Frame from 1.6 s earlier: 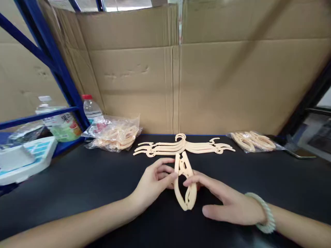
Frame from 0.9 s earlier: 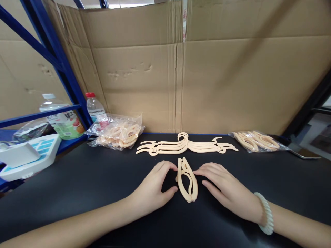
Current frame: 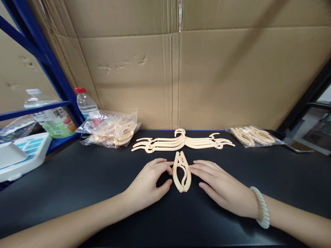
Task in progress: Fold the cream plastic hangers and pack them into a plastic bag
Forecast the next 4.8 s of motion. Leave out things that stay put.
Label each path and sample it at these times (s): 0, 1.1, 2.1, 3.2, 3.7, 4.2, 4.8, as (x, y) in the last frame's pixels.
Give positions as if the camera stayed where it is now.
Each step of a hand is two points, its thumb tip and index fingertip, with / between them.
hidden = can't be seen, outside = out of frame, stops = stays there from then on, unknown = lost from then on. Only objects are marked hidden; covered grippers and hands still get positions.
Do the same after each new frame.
cream plastic folding hanger: (184, 144) (184, 144) (184, 144) (184, 145) (187, 131) (191, 135) (184, 142)
left hand: (168, 180)/(172, 178) (168, 177)/(173, 169) (166, 173)/(172, 165) (167, 173)/(172, 167) (166, 170)/(169, 156) (155, 154)/(149, 143) (163, 156)/(163, 145)
right hand: (202, 183)/(187, 170) (203, 181)/(190, 167) (216, 148)/(211, 145) (213, 150)/(213, 152) (217, 145)/(213, 142) (218, 150)/(217, 149) (217, 155)/(213, 155)

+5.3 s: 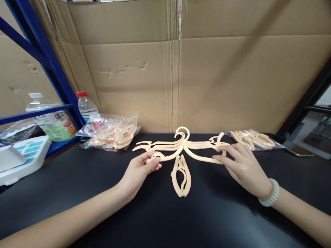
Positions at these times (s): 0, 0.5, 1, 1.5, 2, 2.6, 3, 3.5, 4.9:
cream plastic folding hanger: (181, 176) (181, 176) (181, 176) (181, 176) (181, 176) (181, 176) (181, 176) (181, 176) (176, 169)
cream plastic folding hanger: (184, 147) (184, 147) (184, 148) (189, 171) (185, 186) (186, 177) (186, 177) (185, 179) (198, 176)
left hand: (162, 157)/(161, 157) (162, 157)/(161, 157) (161, 155)/(159, 157) (163, 155)/(162, 153) (174, 166)/(174, 163) (179, 175)/(176, 162) (181, 179)/(184, 162) (180, 174)/(182, 164) (183, 239)/(190, 184)
right hand: (227, 159)/(214, 159) (224, 158)/(213, 148) (212, 171)/(206, 161) (220, 152)/(215, 152) (209, 194)/(193, 183) (212, 202)/(192, 174) (213, 203)/(192, 174) (215, 217)/(193, 178) (204, 193)/(193, 171)

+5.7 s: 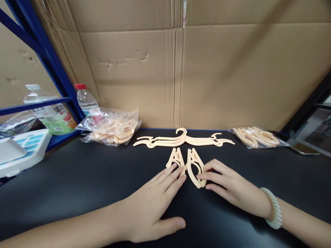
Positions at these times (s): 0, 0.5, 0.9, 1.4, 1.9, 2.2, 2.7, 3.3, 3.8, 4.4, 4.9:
cream plastic folding hanger: (185, 141) (185, 141) (185, 141) (185, 141) (187, 143) (188, 140) (197, 128) (188, 139) (190, 141) (189, 138) (192, 154)
left hand: (182, 225)/(187, 175) (182, 219)/(188, 175) (163, 161)/(166, 150) (163, 164)/(169, 156) (163, 164)/(169, 156) (163, 164)/(169, 156) (159, 155)/(157, 140) (162, 156)/(166, 144) (165, 155)/(168, 153) (164, 153)/(167, 152) (165, 152)/(162, 154)
right hand: (208, 185)/(199, 182) (209, 179)/(199, 178) (222, 146)/(216, 142) (218, 152)/(211, 143) (215, 151)/(210, 148) (215, 149)/(216, 151) (222, 147)/(220, 144) (218, 154)/(215, 152) (230, 149)/(223, 145) (225, 149)/(221, 140) (227, 147)/(220, 140)

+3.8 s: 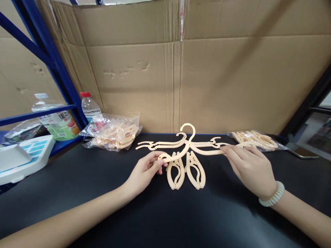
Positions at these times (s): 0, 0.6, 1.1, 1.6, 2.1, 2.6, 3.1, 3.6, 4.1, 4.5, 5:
cream plastic folding hanger: (189, 145) (188, 143) (191, 159) (192, 180) (187, 188) (192, 181) (193, 181) (194, 181) (197, 182) (210, 168) (213, 172)
left hand: (166, 159)/(168, 158) (165, 158)/(167, 157) (166, 157)/(163, 158) (176, 163)/(173, 168) (179, 168)/(176, 167) (183, 180)/(183, 171) (184, 190)/(192, 171) (186, 195)/(192, 167) (187, 197)/(190, 170) (178, 193)/(190, 170) (184, 220)/(197, 187)
right hand: (229, 153)/(222, 150) (224, 154)/(219, 144) (226, 151)/(218, 145) (212, 167)/(214, 163) (208, 198)/(190, 181) (210, 192)/(194, 168) (210, 191)/(194, 170) (213, 204)/(199, 168) (213, 206)/(197, 169) (213, 167)/(203, 152) (208, 177)/(202, 161)

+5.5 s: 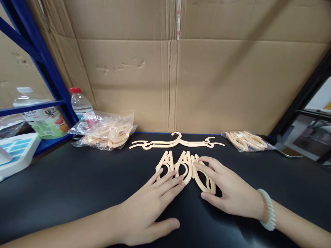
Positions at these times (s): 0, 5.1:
cream plastic folding hanger: (203, 175) (197, 167)
right hand: (205, 193)/(193, 164) (209, 152)/(204, 148)

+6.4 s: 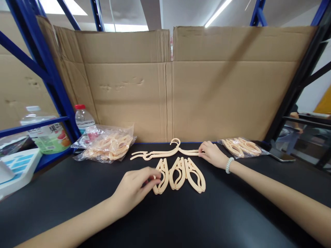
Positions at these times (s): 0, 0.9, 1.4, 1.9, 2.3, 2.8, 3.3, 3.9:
cream plastic folding hanger: (178, 149) (181, 152) (181, 156) (178, 153) (178, 161) (182, 196) (178, 186) (179, 188)
left hand: (158, 181)/(157, 179) (155, 171)/(152, 154) (156, 169)/(157, 182) (155, 169)/(156, 181) (155, 168)/(151, 173) (170, 182)/(166, 190) (171, 187)/(171, 179) (172, 191)/(174, 174)
right hand: (199, 153)/(200, 154) (206, 167)/(203, 169) (211, 163)/(209, 161) (212, 164)/(205, 155) (208, 163)/(202, 154) (198, 175)/(202, 172) (193, 203)/(180, 184) (195, 223)/(179, 186)

